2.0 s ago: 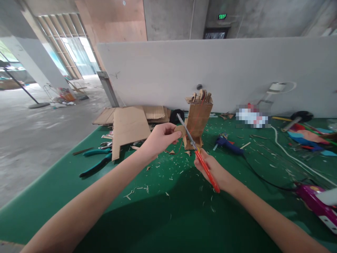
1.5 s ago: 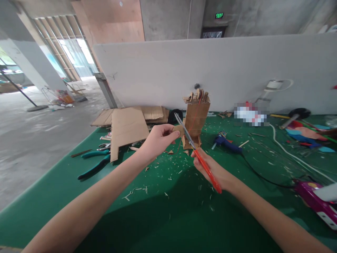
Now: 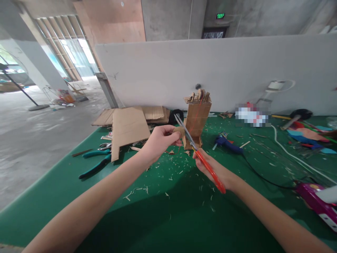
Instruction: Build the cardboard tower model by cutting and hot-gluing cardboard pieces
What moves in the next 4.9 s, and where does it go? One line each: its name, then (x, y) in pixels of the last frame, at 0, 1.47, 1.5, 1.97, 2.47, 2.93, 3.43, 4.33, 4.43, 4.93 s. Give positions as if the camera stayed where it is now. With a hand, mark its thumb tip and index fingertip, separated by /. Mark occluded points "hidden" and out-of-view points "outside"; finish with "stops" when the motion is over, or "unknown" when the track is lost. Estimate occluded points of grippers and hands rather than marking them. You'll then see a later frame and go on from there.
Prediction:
round cardboard disc: (180, 132) (175, 129) (175, 129) (175, 127) (177, 128) (179, 130) (179, 131) (180, 132) (181, 132) (179, 130)
left hand: (182, 134)/(181, 138) (177, 129)/(172, 129) (178, 129)/(172, 129) (178, 127)/(171, 128) (179, 128)/(175, 125) (181, 130)/(181, 129) (182, 132)/(182, 132) (181, 133)/(183, 131) (181, 133)/(182, 130) (179, 130)/(180, 128)

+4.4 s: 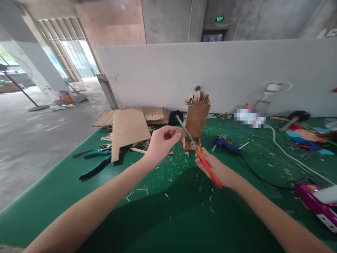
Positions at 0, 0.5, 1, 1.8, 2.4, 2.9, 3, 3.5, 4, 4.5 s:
red-handled scissors: (197, 150) (198, 151) (196, 151) (197, 152) (196, 151) (196, 150) (203, 145) (203, 144) (196, 151) (198, 148)
round cardboard disc: (180, 134) (179, 131) (178, 131) (179, 132) (176, 131) (179, 135) (185, 152) (181, 170) stops
large cardboard sheet: (130, 127) (130, 127) (130, 127) (130, 127) (130, 127) (130, 127) (130, 127) (130, 127) (121, 109) (111, 114)
left hand: (181, 134)/(182, 132) (179, 131)/(179, 130) (179, 131)/(179, 130) (180, 132)/(181, 132) (178, 130)/(175, 131) (180, 133)/(176, 135) (185, 154)/(187, 151) (126, 136)/(118, 135) (105, 121)/(108, 124) (128, 128)/(130, 131)
right hand: (194, 159)/(197, 160) (194, 159)/(195, 160) (190, 160)/(194, 160) (191, 161)/(196, 163) (192, 161)/(196, 161) (191, 158)/(196, 159) (196, 153)/(201, 155) (195, 152)/(201, 154) (192, 160)/(199, 158) (196, 153)/(200, 157)

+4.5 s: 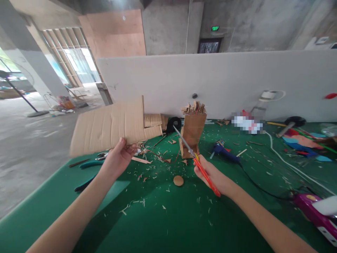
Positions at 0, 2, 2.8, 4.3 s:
large cardboard sheet: (109, 128) (116, 150) stops
small cardboard piece: hidden (169, 136) (170, 140) (172, 144)
left hand: (126, 138)/(127, 141) (170, 137)/(169, 142) (173, 142)/(172, 144) (174, 145)/(170, 153)
right hand: (193, 164)/(197, 168) (193, 168)/(189, 163) (189, 173)/(193, 172) (186, 175)/(192, 174)

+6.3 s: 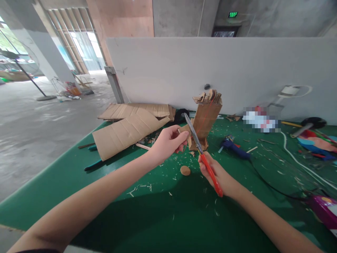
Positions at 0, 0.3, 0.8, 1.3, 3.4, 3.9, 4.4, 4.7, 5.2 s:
red-handled scissors: (202, 154) (203, 153) (203, 154) (202, 154) (202, 155) (200, 155) (206, 153) (211, 148) (212, 148)
small cardboard piece: (184, 131) (183, 128) (185, 129) (185, 130) (187, 132) (185, 131) (193, 132) (201, 129) (196, 126)
left hand: (190, 132)/(183, 140) (187, 129)/(180, 138) (189, 132)/(182, 140) (189, 132)/(181, 141) (191, 134)/(185, 143) (189, 133)/(181, 142) (194, 134)/(184, 141) (203, 131)/(189, 135) (199, 129)/(198, 134)
right hand: (198, 164)/(199, 164) (202, 164)/(196, 162) (201, 162)/(197, 162) (197, 166)/(198, 165) (199, 167)/(197, 164) (195, 164)/(199, 164) (202, 164)/(203, 162) (205, 157)/(208, 160) (206, 156)/(201, 154)

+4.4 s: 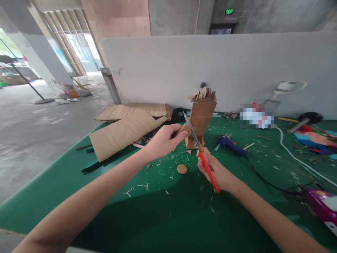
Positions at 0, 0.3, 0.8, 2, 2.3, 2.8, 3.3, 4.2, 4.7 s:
red-handled scissors: (201, 151) (206, 146) (206, 146) (205, 146) (205, 146) (203, 148) (203, 148) (202, 148) (196, 146)
small cardboard piece: (186, 130) (194, 127) (189, 124) (188, 123) (189, 124) (189, 125) (188, 123) (188, 123) (156, 98)
left hand: (187, 133)/(178, 140) (196, 129)/(182, 133) (193, 127)/(191, 132) (193, 126)/(188, 132) (194, 127)/(188, 134) (194, 127)/(188, 135) (194, 124)/(189, 131) (194, 123)/(188, 132) (162, 99)/(156, 110)
right hand: (196, 162)/(199, 160) (200, 155)/(204, 158) (200, 154)/(196, 152) (205, 156)/(198, 155) (205, 155)/(198, 155) (198, 156)/(201, 158) unknown

